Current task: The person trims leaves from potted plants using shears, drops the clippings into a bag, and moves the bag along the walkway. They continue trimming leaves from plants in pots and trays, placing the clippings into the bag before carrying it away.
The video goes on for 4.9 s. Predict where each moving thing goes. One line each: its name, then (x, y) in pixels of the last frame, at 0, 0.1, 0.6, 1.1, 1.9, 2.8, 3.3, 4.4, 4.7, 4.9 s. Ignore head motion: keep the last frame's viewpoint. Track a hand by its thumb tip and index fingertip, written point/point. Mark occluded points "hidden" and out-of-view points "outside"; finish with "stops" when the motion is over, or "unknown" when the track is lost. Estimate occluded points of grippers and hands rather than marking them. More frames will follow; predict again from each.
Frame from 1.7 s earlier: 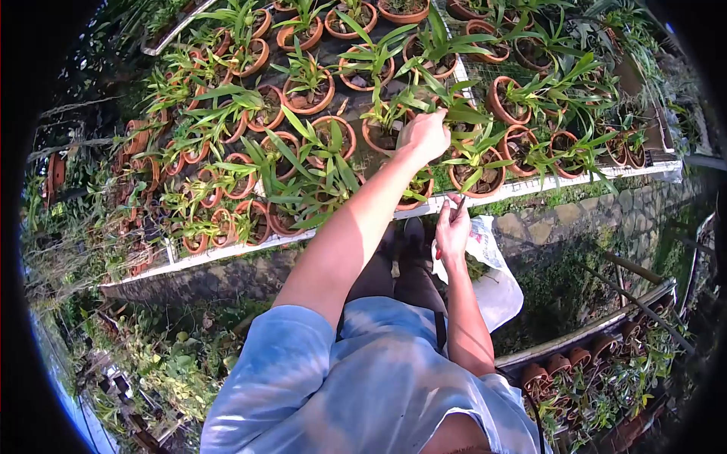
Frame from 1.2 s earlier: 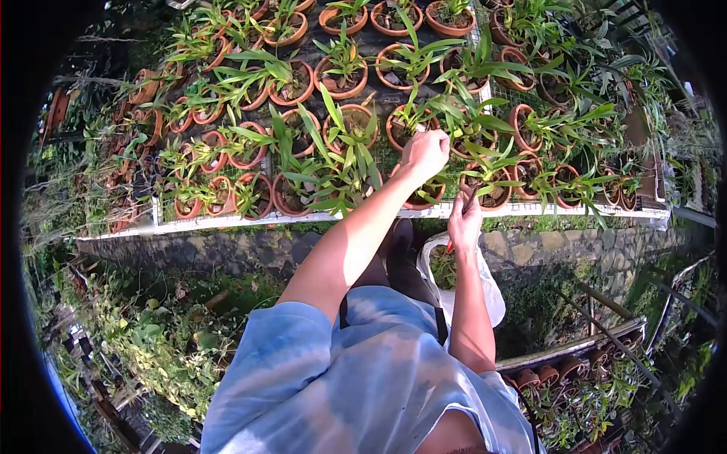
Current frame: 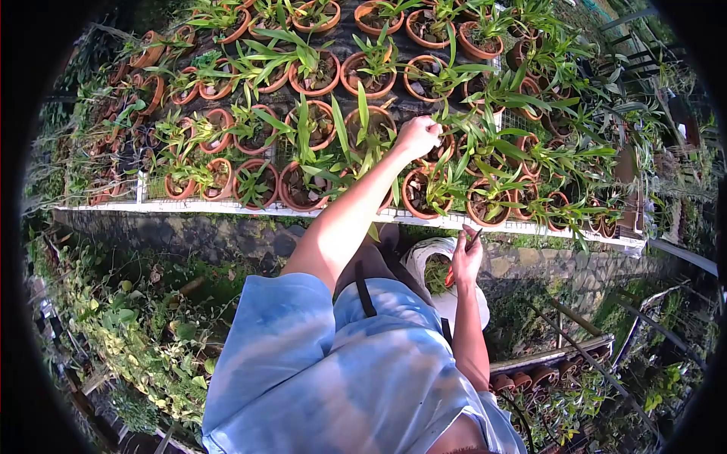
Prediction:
orange-handled shears: (460, 261) (458, 262) (436, 284) (410, 303) (429, 236) (455, 164) (455, 101) (443, 235) (467, 297) (474, 319)
yellowed leaf: hidden hidden hidden hidden hidden hidden hidden (436, 160) (454, 281) hidden
left hand: (441, 127)/(437, 131) (442, 143)/(440, 149) (414, 222)/(406, 231) (411, 185)/(399, 189) (437, 180)/(428, 194) (398, 39)/(396, 40) (386, 57)/(384, 56) (444, 140)/(426, 157) (453, 273)/(451, 284) (458, 289)/(454, 297)
right hand: (463, 234)/(464, 228) (464, 233)/(463, 232) (445, 256)/(445, 259) (414, 289)/(408, 276) (427, 229)/(430, 229) (447, 167)/(455, 166) (455, 117)/(473, 112) (431, 235)/(439, 242) (461, 293)/(459, 301) (475, 313)/(464, 318)

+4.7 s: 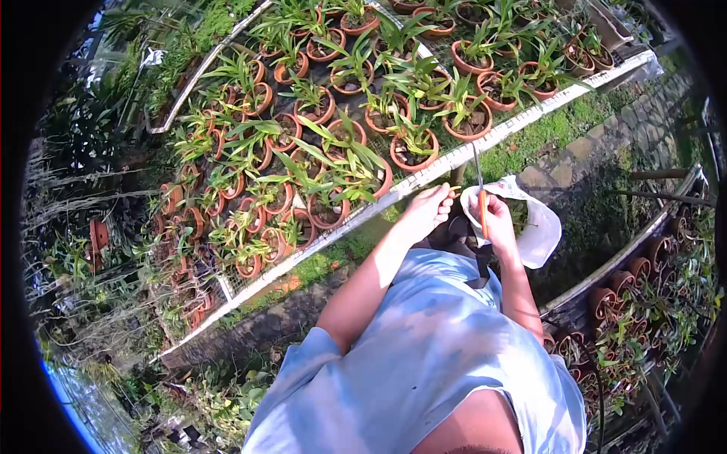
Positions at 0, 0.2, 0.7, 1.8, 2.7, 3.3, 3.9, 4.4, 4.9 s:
orange-handled shears: (483, 199) (523, 220) (535, 261) (417, 207) (377, 202) (385, 207) (386, 212) (376, 197) (383, 182)
left hand: (445, 185)/(452, 195) (484, 202)/(488, 212) (507, 219)/(505, 210) (320, 207)/(323, 205) (269, 179)/(272, 174) (261, 157)/(263, 154) (262, 155)/(265, 154) (288, 161)/(290, 159) (306, 182)/(295, 173)
right hand: (472, 198)/(479, 208) (518, 214)/(514, 226) (536, 250)/(526, 254) (408, 221)/(407, 210) (368, 210)/(378, 212) (375, 215)/(380, 209) (376, 220)/(380, 212) (365, 203)/(371, 201) (374, 192)/(372, 184)

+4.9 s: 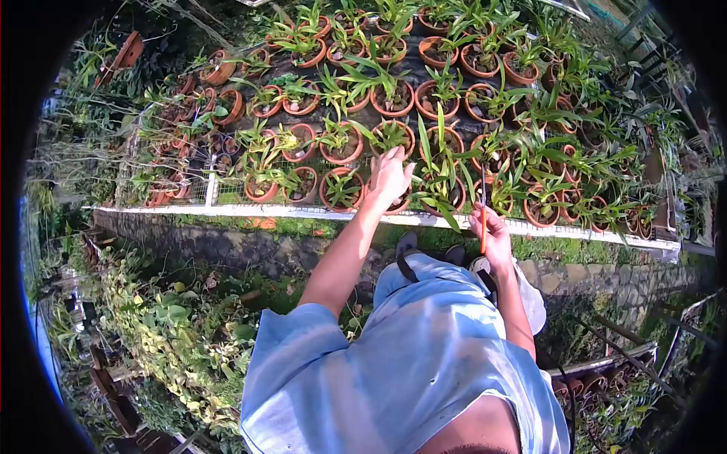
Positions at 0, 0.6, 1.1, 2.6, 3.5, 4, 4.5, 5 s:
orange-handled shears: (484, 220) (484, 211) (444, 188) (399, 127) (397, 129) (397, 134) (404, 137) (419, 143)
left hand: (409, 164)/(402, 148) (410, 176)/(407, 173) (372, 69)/(346, 48) (369, 64)/(362, 37) (357, 95)/(359, 85) (351, 88)/(354, 77) (383, 61)/(381, 56) (382, 56)/(381, 57)
right hand: (472, 222)/(472, 214) (470, 218)/(472, 212) (429, 189)/(430, 188) (387, 128)/(390, 128) (385, 129)/(387, 128) (386, 135)/(387, 134) (393, 137)/(394, 135) (406, 143)/(410, 140)

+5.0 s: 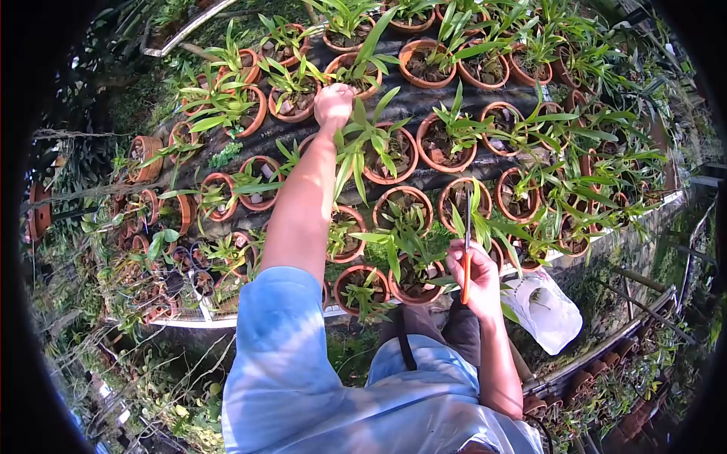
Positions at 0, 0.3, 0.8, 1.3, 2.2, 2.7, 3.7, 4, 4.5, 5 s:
orange-handled shears: (466, 261) (463, 263) (471, 265) (487, 279) (572, 326) (547, 331) (539, 334) (524, 345) (536, 343) (545, 343)
left hand: (350, 90)/(348, 91) (370, 89)/(361, 86) (354, 73)/(352, 85) (338, 135)/(337, 148) (534, 336)/(537, 324) (520, 331)/(516, 327) (530, 323)/(528, 309) (529, 319)/(527, 300) (529, 305)/(526, 303) (537, 300)/(532, 296)
right hand: (449, 265)/(453, 259) (446, 266)/(449, 259) (455, 265)/(458, 259) (469, 281)/(471, 276) (561, 326)/(560, 320) (540, 329)/(538, 328) (533, 337)/(539, 336) (522, 353)/(528, 346) (538, 351)/(536, 348) (542, 349)/(543, 349)

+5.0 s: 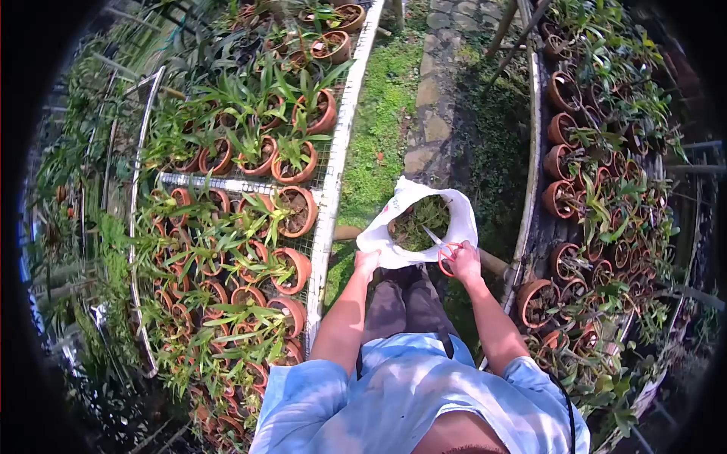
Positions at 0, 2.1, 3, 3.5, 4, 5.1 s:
orange-handled shears: (446, 252) (522, 165) (525, 175) (538, 163) (537, 162) (528, 92)
white woven sack: (418, 224) (495, 152) (495, 147) (503, 134) (500, 132) (473, 74)
left hand: (379, 250)/(377, 250) (471, 99)/(470, 110) (485, 80)/(480, 91) (485, 68)/(486, 80) (470, 70)/(473, 79) (429, 23)/(435, 31)
right hand: (450, 261)/(455, 256) (522, 170)/(520, 164) (517, 183)/(516, 182) (530, 156)/(524, 156) (529, 160)/(525, 152) (515, 85)/(507, 75)

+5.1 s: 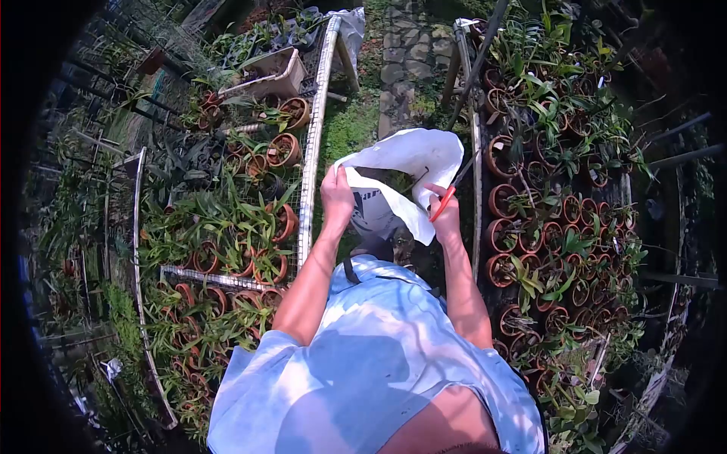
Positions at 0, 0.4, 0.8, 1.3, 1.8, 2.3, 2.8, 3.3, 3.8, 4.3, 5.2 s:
orange-handled shears: (445, 200) (430, 141) (421, 100) (424, 80) (423, 59) (416, 30) (419, 8) outside outside outside outside
white woven sack: (398, 184) (384, 132) (378, 99) (379, 78) (385, 52) (382, 25) (388, 3) outside outside outside outside
left hand: (340, 166)/(348, 168) (335, 113)/(344, 115) (334, 81)/(343, 82) (349, 69)/(352, 69) (358, 46)/(362, 50) (360, 21)/(363, 23) outside outside outside outside outside
right hand: (431, 196)/(425, 186) (418, 139)/(412, 132) (407, 101)/(400, 95) (410, 80)/(406, 76) (411, 59)/(407, 57) (406, 30)/(404, 28) (410, 8)/(407, 6) outside outside outside outside

